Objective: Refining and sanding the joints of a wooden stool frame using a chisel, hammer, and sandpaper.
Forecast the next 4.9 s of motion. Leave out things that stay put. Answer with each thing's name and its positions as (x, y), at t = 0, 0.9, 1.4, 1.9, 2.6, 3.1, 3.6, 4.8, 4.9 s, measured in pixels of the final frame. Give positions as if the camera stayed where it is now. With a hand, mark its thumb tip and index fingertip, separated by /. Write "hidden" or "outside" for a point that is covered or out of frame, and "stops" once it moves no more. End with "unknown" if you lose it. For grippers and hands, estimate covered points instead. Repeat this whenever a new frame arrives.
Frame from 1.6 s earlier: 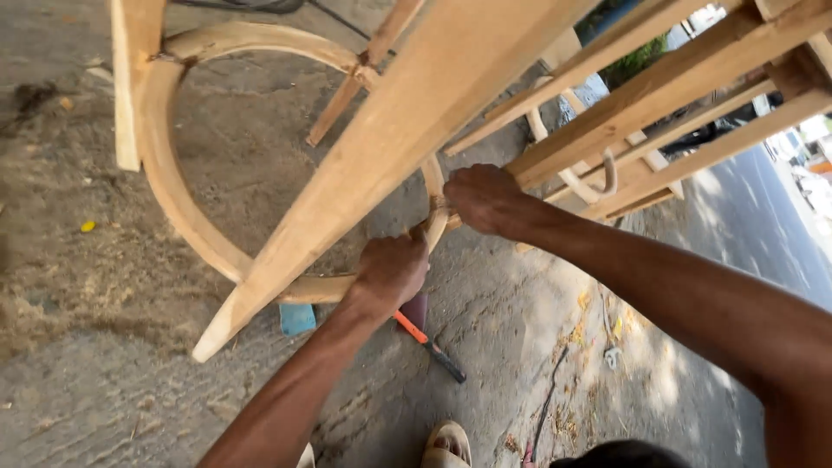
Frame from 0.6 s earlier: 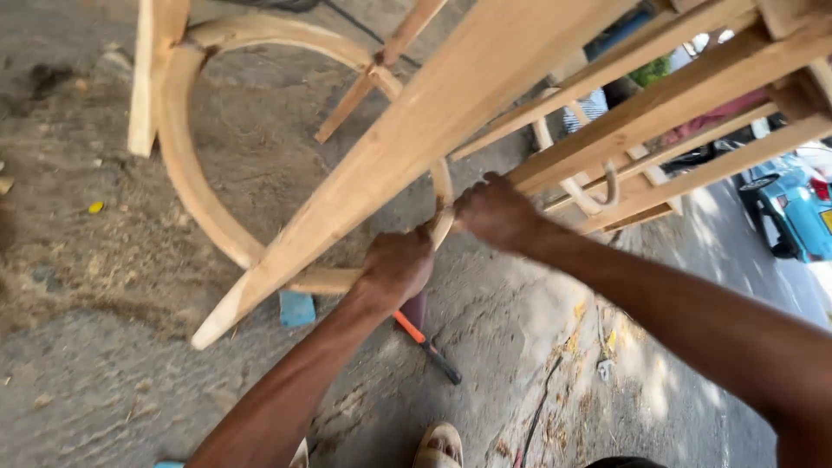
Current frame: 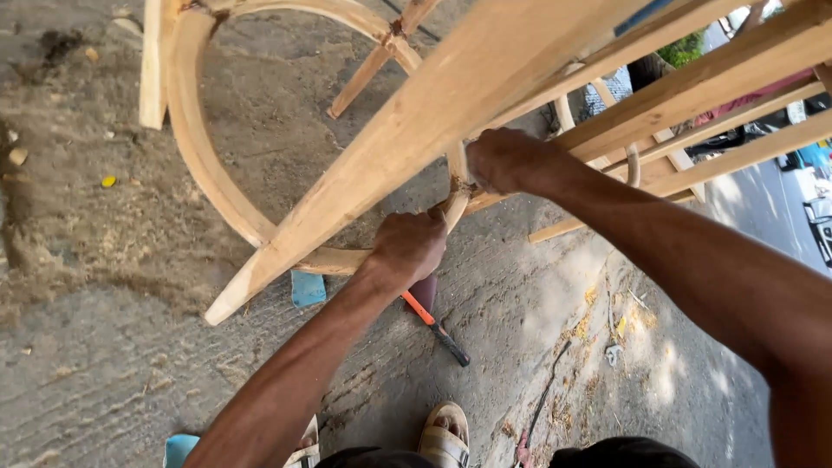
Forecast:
small metal chisel: hidden hidden hidden hidden hidden (522, 213) (538, 240) (522, 236) (521, 231)
left hand: (430, 242)/(428, 224) (431, 239)/(427, 224) (432, 239)/(427, 226) (433, 243)/(428, 226) (428, 244)/(427, 220) (467, 214)/(468, 190) (472, 197)/(472, 191) (474, 196)/(474, 199) (472, 212)/(469, 213)
right hand: (490, 189)/(495, 191) (492, 181)/(494, 178) (496, 181)/(484, 174) (494, 184)/(488, 182) (490, 206)/(490, 205) (530, 222)/(524, 212) (540, 220)/(524, 221) (529, 188)/(521, 196) (525, 208)/(512, 208)

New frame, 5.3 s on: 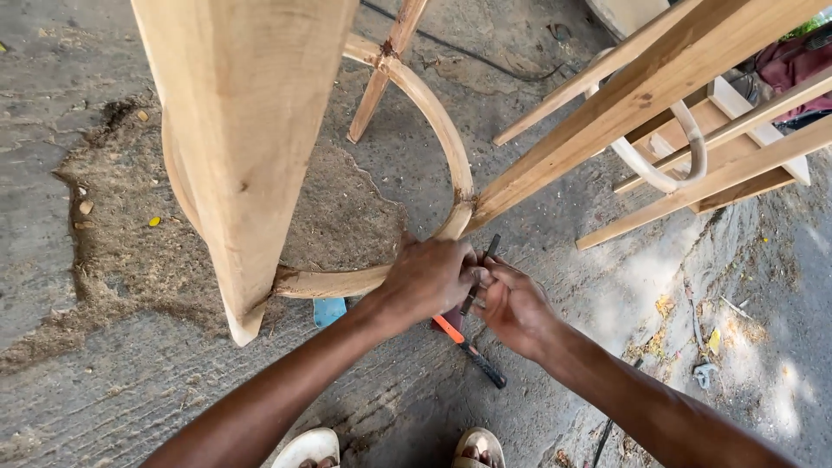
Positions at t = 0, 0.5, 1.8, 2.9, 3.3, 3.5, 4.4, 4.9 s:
orange-handled hammer: (462, 342) (462, 342) (518, 173) (461, 164) (466, 149) (478, 163) (478, 163) (487, 123)
small metal chisel: (481, 272) (485, 233) (439, 185) (443, 186) (434, 177) (453, 185) (437, 183) (447, 164)
left hand: (473, 276)/(471, 274) (473, 243)/(474, 232) (460, 185)/(455, 177) (462, 183)/(460, 190) (448, 177)/(455, 187) (444, 169)/(448, 176) (452, 170)/(456, 177) (463, 175)/(462, 172)
right hand: (491, 264)/(475, 258) (493, 236)/(475, 239) (561, 217)/(523, 160) (502, 186)/(447, 150) (490, 179)/(451, 136) (509, 189)/(471, 147) (513, 189)/(478, 151) (516, 152)/(488, 107)

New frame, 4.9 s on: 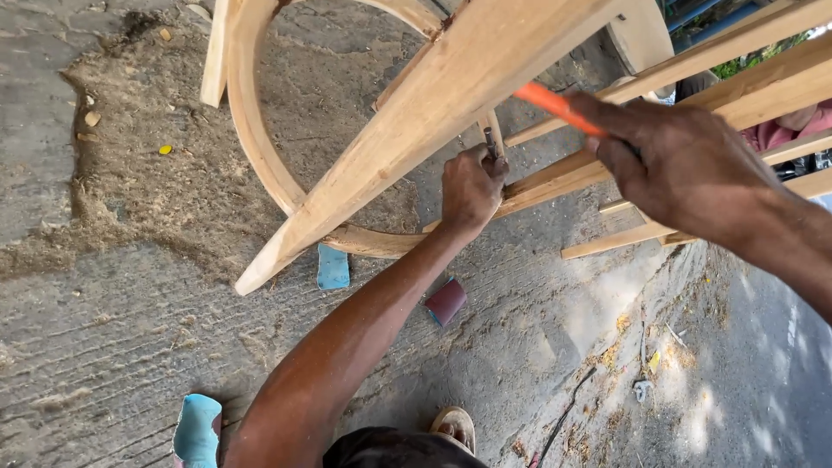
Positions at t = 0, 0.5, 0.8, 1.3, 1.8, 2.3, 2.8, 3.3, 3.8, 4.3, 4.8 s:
orange-handled hammer: (569, 113) (557, 109) (555, 124) (585, 87) (548, 133) (588, 228) (614, 256) (612, 221) (581, 160) (590, 89) (559, 142)
small metal chisel: (491, 148) (496, 149) (488, 164) (491, 153) (479, 161) (490, 171) (502, 183) (505, 156) (488, 159) (504, 157) (502, 157)
left hand: (505, 161)/(504, 159) (508, 163)/(509, 161) (502, 161)/(505, 165) (505, 162)/(505, 168) (494, 162)/(499, 177) (511, 207)/(495, 221) (510, 196)/(493, 205) (516, 168)/(520, 169) (497, 167)/(494, 162) (505, 165)/(509, 163) (507, 166)/(509, 145)
right hand: (597, 145)/(572, 98) (580, 152)/(557, 127) (583, 152)/(557, 109) (596, 108)/(564, 79) (572, 166)/(549, 124) (604, 251)/(591, 218) (625, 288)/(616, 257) (630, 255)/(617, 224) (607, 195)/(596, 159) (603, 109)/(581, 53) (600, 180)/(567, 140)

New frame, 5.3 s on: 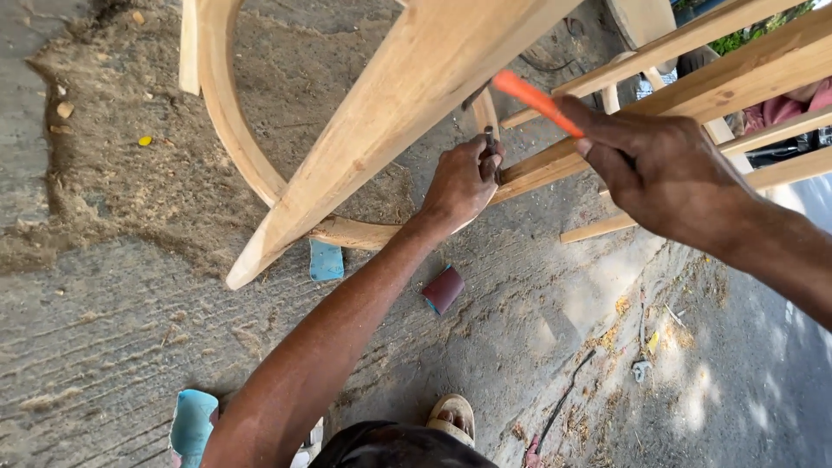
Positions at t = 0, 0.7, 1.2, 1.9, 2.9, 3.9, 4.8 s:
orange-handled hammer: (546, 108) (579, 145) (600, 226) (483, 266) (477, 331) (378, 357) (378, 357)
small metal chisel: (491, 148) (473, 148) (495, 197) (466, 270) (441, 252) (414, 297) (421, 226)
wooden stool frame with ring brace: (403, 91) (403, 91) (403, 91) (403, 91) (403, 91) (403, 91) (432, 79)
left hand: (500, 157)/(504, 161) (480, 143)/(488, 155) (490, 203)/(501, 215) (464, 280)/(455, 264) (443, 253)/(449, 226) (423, 310)/(430, 289) (511, 94)/(466, 64)
right hand: (589, 162)/(557, 118) (609, 182)/(588, 135) (591, 260)/(615, 277) (477, 281)/(488, 311) (469, 330)/(445, 351) (425, 325)/(420, 313) (438, 243)/(439, 239)

